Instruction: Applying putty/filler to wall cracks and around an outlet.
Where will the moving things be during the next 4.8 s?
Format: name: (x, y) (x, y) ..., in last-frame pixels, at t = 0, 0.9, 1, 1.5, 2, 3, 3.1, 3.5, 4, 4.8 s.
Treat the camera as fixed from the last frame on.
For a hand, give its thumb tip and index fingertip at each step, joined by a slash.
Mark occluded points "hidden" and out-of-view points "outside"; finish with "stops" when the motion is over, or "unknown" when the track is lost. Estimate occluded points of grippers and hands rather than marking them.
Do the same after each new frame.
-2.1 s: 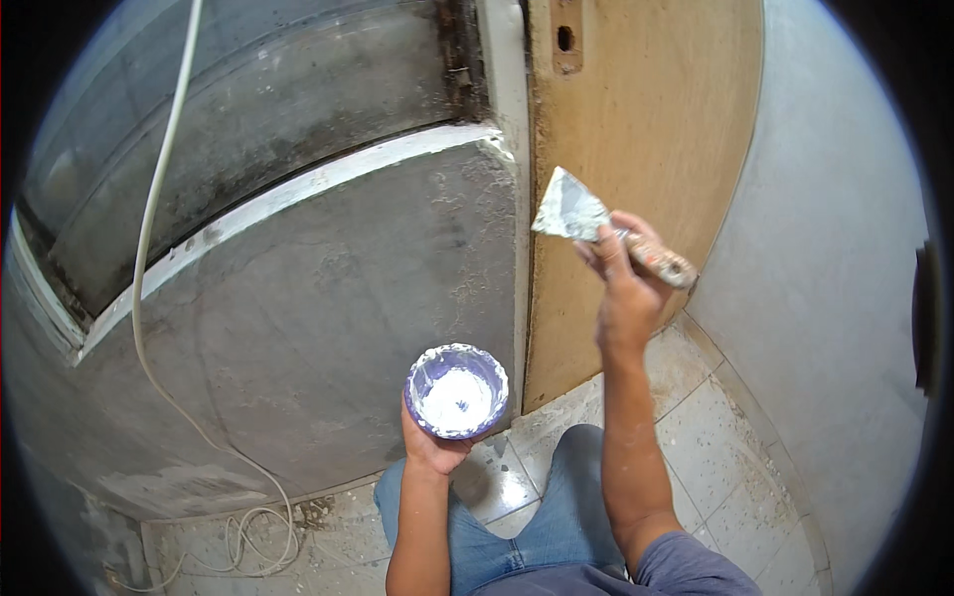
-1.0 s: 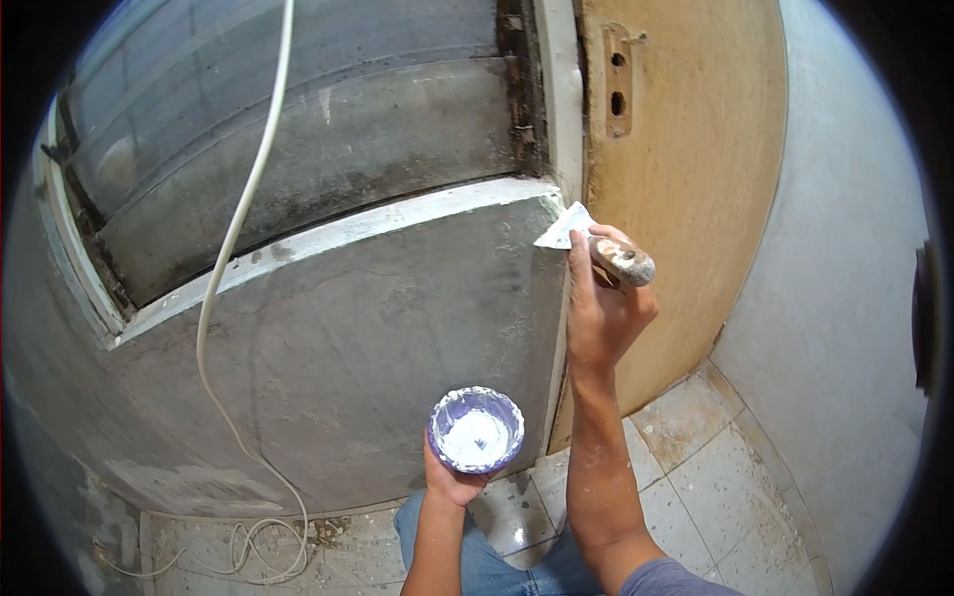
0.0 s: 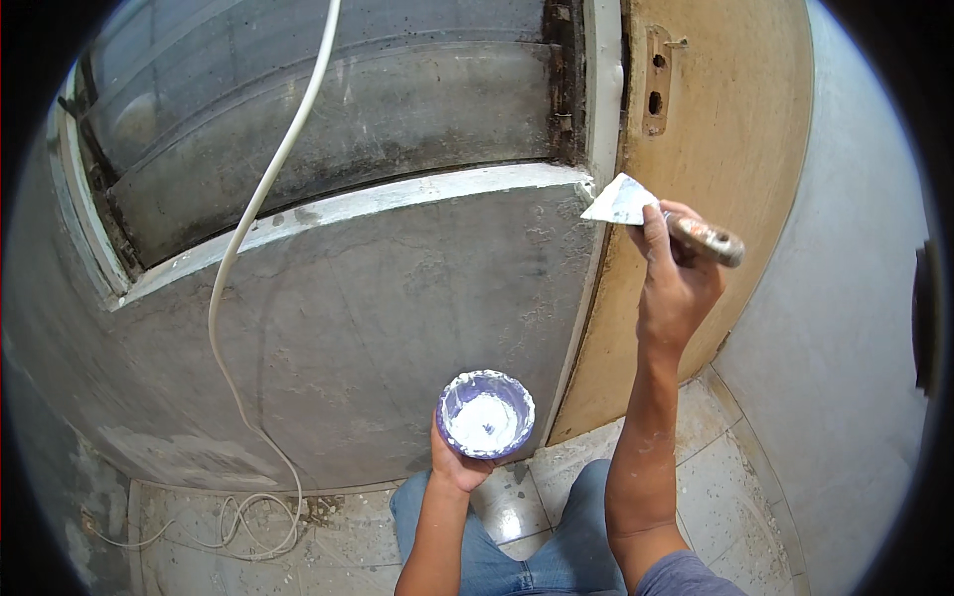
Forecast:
purple bowl of white putty: (486, 414) (461, 424) (463, 424) (473, 422) (476, 423) (481, 428) (482, 427) (478, 426) (489, 423) (516, 456)
putty knife with wooden handle: (662, 219) (615, 248) (611, 248) (605, 222) (608, 228) (615, 252) (617, 254) (631, 263) (597, 315) (565, 426)
left hand: (443, 400)/(481, 391) (433, 409)/(467, 402) (433, 409)/(469, 401) (447, 404)/(482, 400) (450, 405)/(485, 401) (456, 409)/(491, 405) (457, 408)/(492, 405) (453, 408)/(488, 404) (460, 404)/(495, 395) (476, 437)/(521, 428)
right hand: (652, 213)/(656, 207) (609, 251)/(617, 239) (603, 251)/(610, 239) (599, 225)/(603, 216) (600, 231)/(603, 228) (606, 254)/(610, 245) (607, 256)/(611, 247) (619, 263)/(624, 253) (602, 316)/(605, 306) (562, 439)/(565, 428)

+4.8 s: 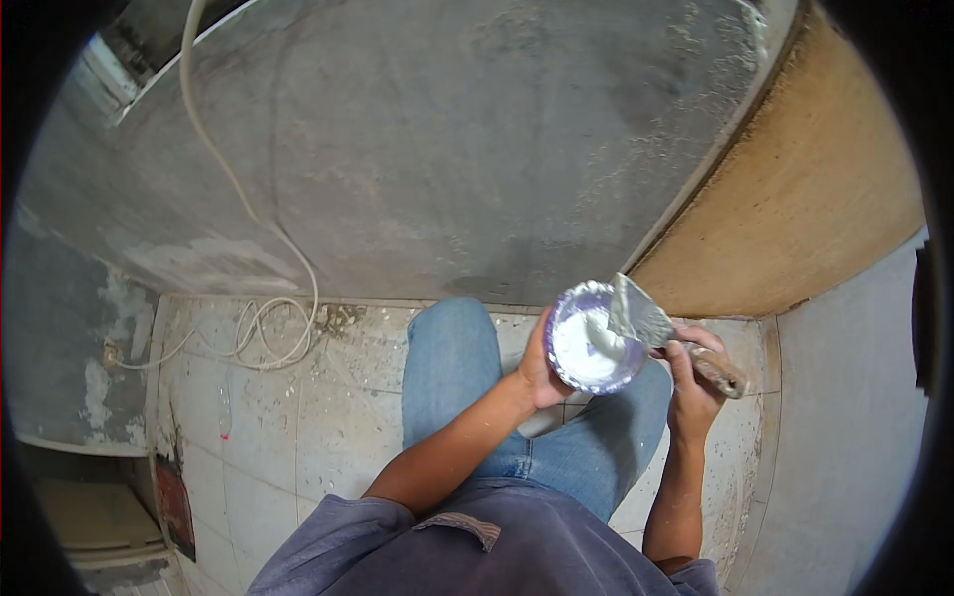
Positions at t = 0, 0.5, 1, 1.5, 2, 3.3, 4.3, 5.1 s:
purple bowl of white putty: (593, 338) (567, 363) (555, 369) (327, 334) (325, 331) (400, 295) stops
putty knife with wooden handle: (672, 340) (644, 383) (635, 378) (639, 323) (597, 328) (514, 328) (540, 330) (518, 325)
left hand: (555, 298)/(610, 305) (536, 334)/(584, 335) (515, 341)/(564, 337) (278, 342)/(334, 285) (285, 334)/(330, 293) (376, 275)/(423, 271) (380, 273)/(423, 270) (389, 276)/(436, 278)
right hand: (662, 353)/(672, 342) (672, 387)/(659, 378) (664, 383)/(649, 372) (670, 337)/(652, 322) (625, 337)/(606, 326) (523, 335)/(523, 328) (542, 334)/(545, 327) (516, 336)/(524, 323)

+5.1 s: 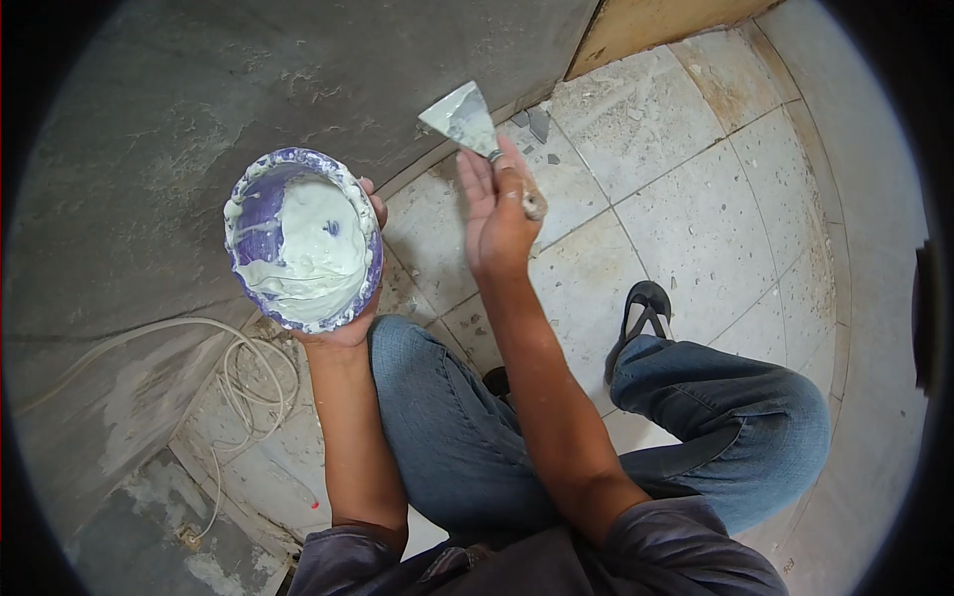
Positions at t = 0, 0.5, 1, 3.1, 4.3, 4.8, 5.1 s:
purple bowl of white putty: (303, 240) (289, 252) (288, 251) (319, 241) outside outside outside
putty knife with wooden handle: (490, 150) (471, 172) (500, 148) (470, 165) (475, 170) (453, 155) (426, 119)
left hand: (254, 243)/(322, 179) (245, 254)/(307, 185) (240, 251)/(317, 182) (286, 226)/(347, 162) outside/(256, 514) outside/(253, 509) outside/(246, 515)
right hand: (501, 166)/(496, 144) (479, 176)/(477, 161) (514, 162)/(504, 140) (474, 174)/(473, 153) (485, 182)/(480, 161) (452, 160)/(458, 145) (403, 108)/(426, 107)

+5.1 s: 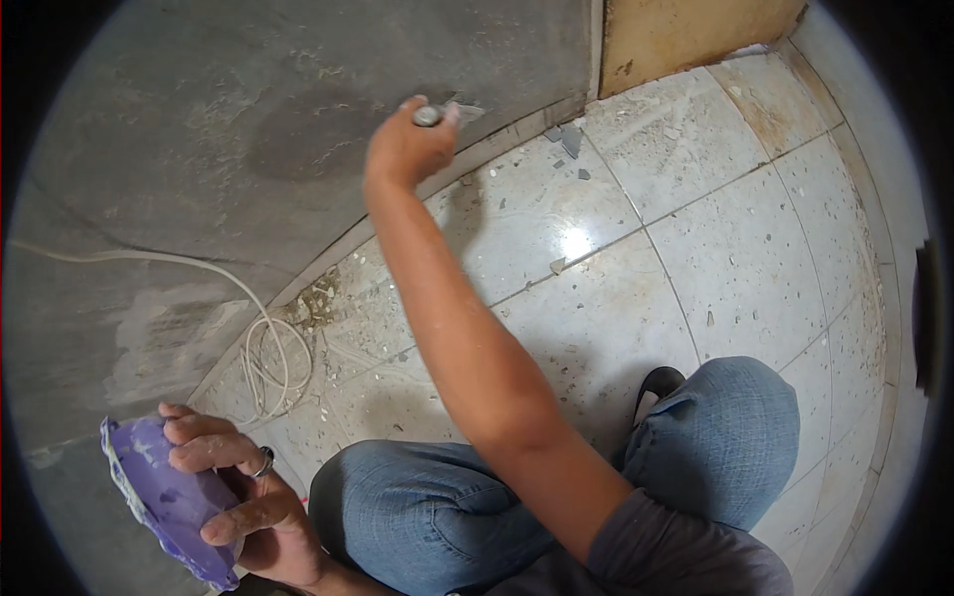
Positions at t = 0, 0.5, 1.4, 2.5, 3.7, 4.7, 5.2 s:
purple bowl of white putty: (168, 499) (163, 499) (158, 517) (413, 345) (417, 344) (429, 326) (424, 329)
putty knife with wooden handle: (447, 115) (467, 183) (420, 191) (512, 159) (496, 173) (487, 210) (501, 210)
left hand: (167, 498)/(169, 405) (167, 492)/(166, 409) (169, 505)/(158, 428) (376, 358)/(403, 321) (386, 349)/(409, 320) (378, 351)/(412, 305) (377, 349)/(405, 308)
right hand: (422, 101)/(451, 106) (445, 195)/(477, 165) (419, 205)/(430, 176) (518, 164)/(520, 147) (502, 185)/(504, 159) (510, 202)/(493, 191) (520, 204)/(506, 194)

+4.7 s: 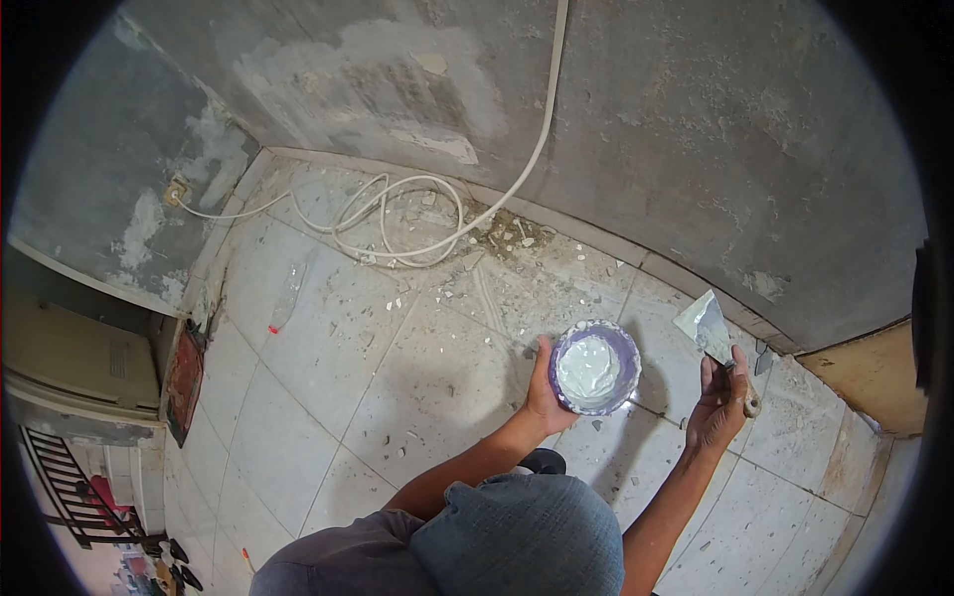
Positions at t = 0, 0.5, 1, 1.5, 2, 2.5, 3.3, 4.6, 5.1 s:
putty knife with wooden handle: (721, 355) (719, 361) (724, 363) (738, 371) (729, 394) (741, 390) (749, 382) hidden hidden
left hand: (540, 335)/(597, 337) (542, 334)/(591, 333) (556, 337)/(600, 339) (565, 342)/(607, 345) (556, 338)/(599, 340) (563, 339)/(604, 339) (558, 331)/(603, 331) unknown
right hand: (741, 370)/(734, 349) (737, 374)/(729, 355) (745, 377)/(735, 358) (753, 387)/(746, 366) (744, 406)/(738, 389) (753, 402)/(745, 385) (762, 398)/(754, 380) unknown

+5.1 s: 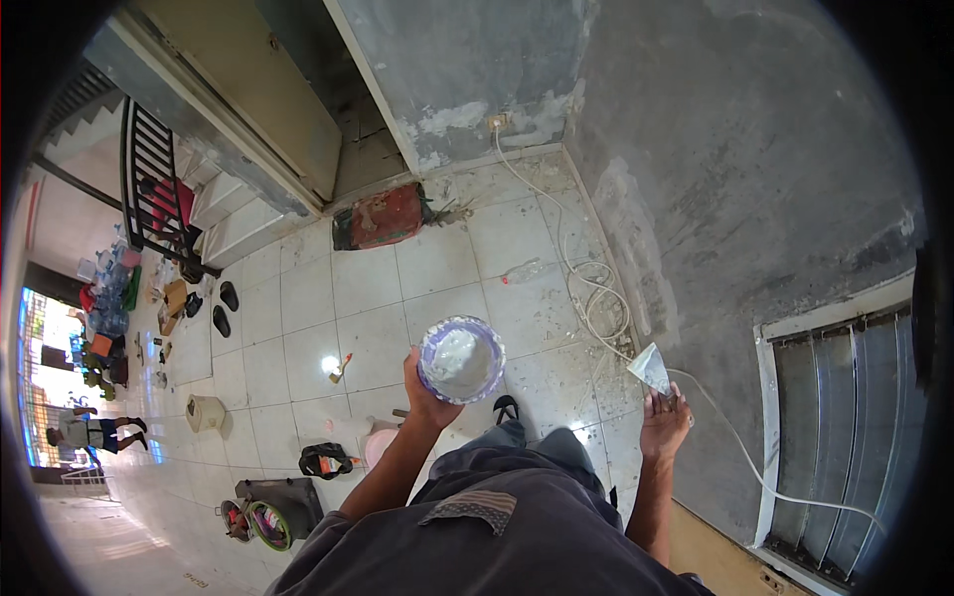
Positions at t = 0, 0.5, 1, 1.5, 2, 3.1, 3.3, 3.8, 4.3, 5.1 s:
purple bowl of white putty: (461, 361) (437, 288) (427, 198) (440, 149) (462, 159) (495, 201) (497, 204) (498, 203) (499, 204) (513, 202)
putty knife with wooden handle: (662, 387) (610, 295) (592, 173) (572, 169) (556, 153) (535, 210) (532, 220) stops
left hand: (411, 348)/(457, 334) (389, 278)/(426, 271) (388, 191)/(417, 189) (414, 136)/(438, 142) (441, 145)/(460, 155) (487, 189)/(487, 197) (491, 191)/(489, 200) (480, 204)/(482, 200) (482, 218)/(481, 206) (439, 237)/(435, 239)
right hand: (685, 401)/(671, 383) (637, 296)/(624, 292) (612, 173)/(599, 173) (589, 175)/(587, 176) (574, 157)/(568, 160) (543, 211)/(541, 213) (541, 222)/(539, 224) (542, 215)/(544, 212) (510, 200)/(510, 205) (525, 198)/(527, 205)

